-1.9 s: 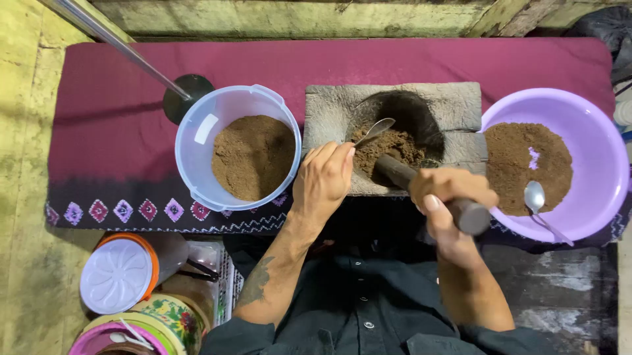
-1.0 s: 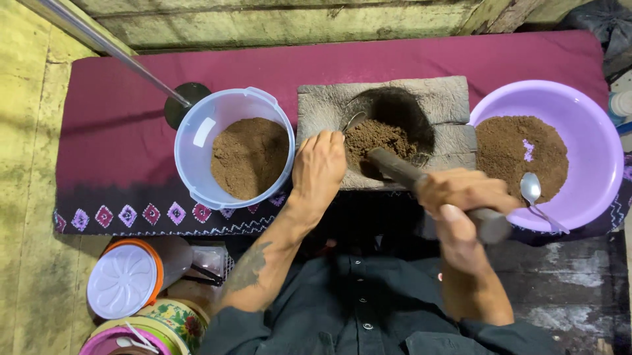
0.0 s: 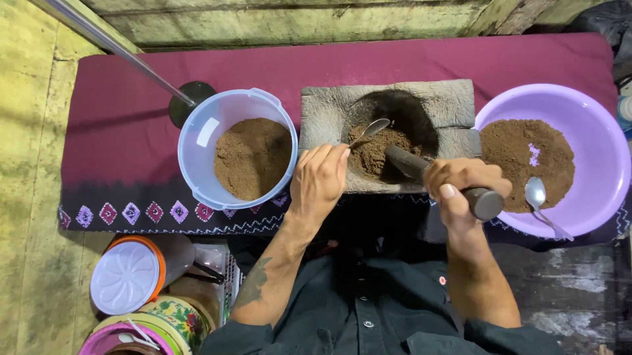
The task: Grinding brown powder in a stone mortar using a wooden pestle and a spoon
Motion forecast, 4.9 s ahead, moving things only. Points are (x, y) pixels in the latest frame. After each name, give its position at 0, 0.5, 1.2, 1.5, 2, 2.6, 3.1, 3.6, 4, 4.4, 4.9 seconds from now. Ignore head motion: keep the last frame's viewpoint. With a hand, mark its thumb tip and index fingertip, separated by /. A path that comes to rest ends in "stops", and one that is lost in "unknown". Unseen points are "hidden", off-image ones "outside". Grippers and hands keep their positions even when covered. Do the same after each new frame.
dark wooden pestle: (423, 172) (409, 173) (392, 174) (432, 176) (491, 188) (454, 166) (428, 175) (397, 176) (400, 185) (433, 186) (499, 211)
metal spoon: (362, 136) (360, 136) (359, 136) (343, 136) (355, 137) (369, 138) (364, 134) (363, 133) (363, 132) (354, 128) (388, 139)
left hand: (346, 153)/(347, 152) (346, 150)/(347, 146) (345, 152)/(347, 148) (338, 150)/(334, 159) (348, 148)/(356, 152) (353, 153)/(350, 159) (349, 150)/(347, 159) (347, 150)/(345, 158) (349, 148)/(345, 157) (346, 142)/(341, 151) (369, 140)/(369, 146)
right hand: (440, 184)/(448, 200) (420, 174)/(430, 196) (400, 188)/(415, 209) (459, 197)/(461, 215) (516, 221)/(524, 239) (476, 165)/(505, 193) (455, 175)/(458, 191) (406, 190)/(417, 210) (422, 208)/(437, 226) (475, 219)/(478, 228) (564, 275)/(556, 273)

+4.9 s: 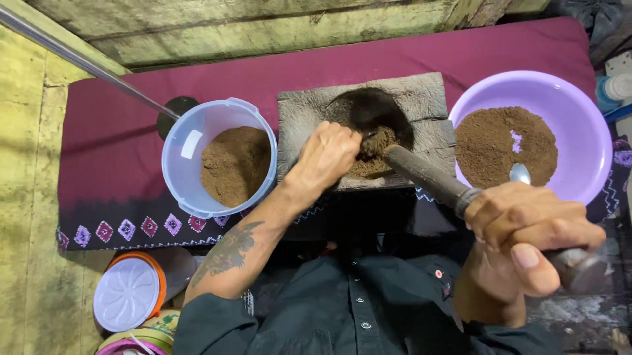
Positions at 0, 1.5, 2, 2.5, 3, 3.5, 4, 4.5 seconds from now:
dark wooden pestle: (456, 195) (397, 160) (395, 172) (351, 173) (331, 176) (432, 198) (386, 164) (395, 175)
metal spoon: (365, 136) (331, 140) (334, 134) (327, 130) (326, 128) (359, 132) (333, 134) (333, 132)
left hand: (347, 138)/(348, 145) (317, 148)/(309, 162) (320, 150)/(318, 156) (317, 149)/(316, 155) (318, 145)/(316, 156) (333, 132)/(340, 148) (320, 148)/(316, 154) (319, 148)/(319, 156)
right hand: (516, 251)/(513, 251) (409, 153)/(441, 171) (426, 182)/(441, 200) (359, 187)/(374, 206) (333, 196)/(354, 210) (469, 245)/(481, 250) (392, 168)/(421, 181) (431, 176)/(440, 190)

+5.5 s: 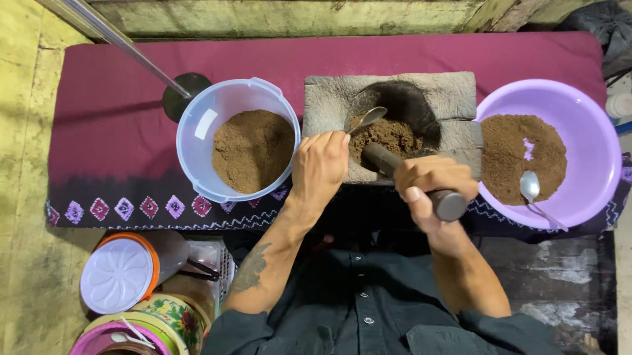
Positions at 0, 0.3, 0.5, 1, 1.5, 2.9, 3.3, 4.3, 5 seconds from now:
dark wooden pestle: (395, 169) (475, 183) (501, 181) (457, 162) (442, 180) (474, 196) (501, 196) (481, 198) (429, 175)
metal spoon: (359, 124) (360, 124) (378, 123) (370, 127) (366, 126) (360, 119) (360, 122) (359, 129) (349, 134)
left hand: (348, 138)/(344, 143) (340, 137)/(342, 142) (358, 142)/(361, 140) (354, 143)/(343, 156) (351, 141)/(344, 151) (350, 127)/(343, 133) (376, 141)/(369, 149) (347, 136)/(343, 144) (339, 145)/(333, 152)
right hand: (401, 189)/(407, 205) (519, 218)/(518, 231) (536, 210)/(532, 224) (475, 173)/(513, 198) (477, 202)/(487, 223) (510, 247)/(501, 251) (550, 243)/(542, 251) (534, 214)/(530, 234) (439, 189)/(443, 206)

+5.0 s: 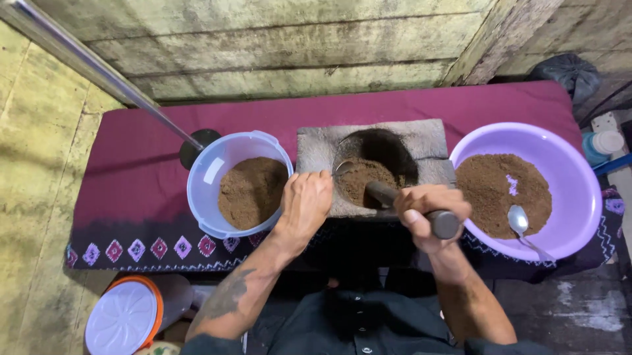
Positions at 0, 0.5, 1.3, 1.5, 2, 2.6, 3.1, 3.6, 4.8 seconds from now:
dark wooden pestle: (395, 199) (436, 192) (406, 200) (412, 200) (393, 192) (377, 199) (390, 202) (394, 199) (430, 192)
metal spoon: (338, 171) (363, 176) (364, 162) (365, 174) (337, 161) (343, 174) (345, 168) (342, 168) (355, 172)
left hand: (329, 180)/(325, 187) (340, 175)/(344, 186) (350, 160)/(347, 165) (350, 169)/(348, 175) (326, 169)/(320, 179) (334, 179)/(324, 187) (334, 180)/(327, 190) (331, 177)/(325, 189) (335, 172)/(333, 188)
right hand: (402, 210)/(410, 226) (461, 209)/(482, 227) (414, 221)/(432, 238) (427, 216)/(442, 233) (398, 203)/(410, 221) (378, 213)/(392, 230) (414, 214)/(418, 229) (423, 202)/(427, 219) (453, 204)/(469, 222)

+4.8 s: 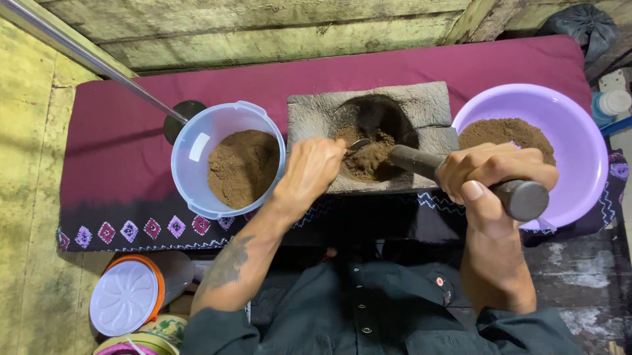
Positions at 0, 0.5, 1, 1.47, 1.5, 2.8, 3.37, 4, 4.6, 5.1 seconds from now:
dark wooden pestle: (436, 169) (406, 168) (376, 177) (365, 179) (361, 175) (402, 162) (409, 182) (377, 189) (458, 179) (431, 158)
metal spoon: (353, 146) (341, 145) (339, 145) (338, 144) (339, 144) (346, 145) (344, 144) (344, 145) (361, 137) (349, 140)
left hand: (331, 146)/(329, 163) (332, 160)/(322, 169) (330, 159)/(322, 170) (329, 157)/(322, 168) (329, 157)/(322, 169) (331, 158)/(326, 169) (332, 159)/(326, 169) (333, 158)/(328, 168) (341, 137)/(343, 142) (335, 153)/(325, 164)
right hand: (463, 182)/(478, 200) (430, 173)/(438, 189) (379, 197)/(389, 212) (382, 185)/(392, 202) (374, 183)/(385, 201) (420, 175)/(428, 191) (437, 200)/(454, 214) (404, 216)/(414, 228) (493, 211)/(497, 222) (448, 156)/(471, 184)

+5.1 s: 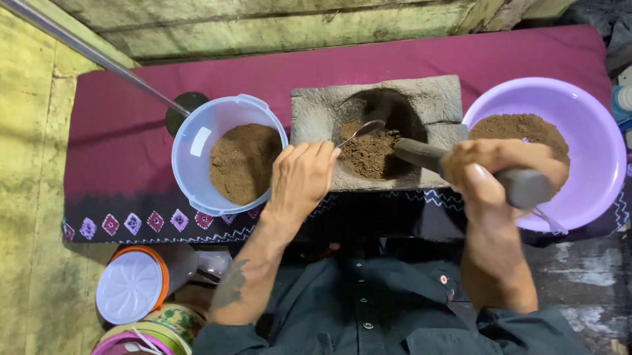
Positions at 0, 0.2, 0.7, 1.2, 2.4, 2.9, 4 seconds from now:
dark wooden pestle: (440, 161) (412, 163) (396, 172) (397, 184) (457, 190) (399, 168) (391, 182)
metal spoon: (353, 136) (356, 137) (350, 133) (350, 132) (381, 148) (347, 137) (348, 133)
left hand: (338, 150)/(327, 161) (339, 154)/(334, 166) (336, 152)/(330, 165) (336, 152)/(330, 165) (360, 145)/(357, 152) (331, 158)/(326, 168) (335, 152)/(327, 165)
right hand: (458, 159)/(483, 189) (436, 166)/(442, 179) (419, 165)/(444, 182) (429, 195)/(443, 211) (482, 220)/(499, 232) (413, 185)/(426, 201) (409, 203)/(411, 213)

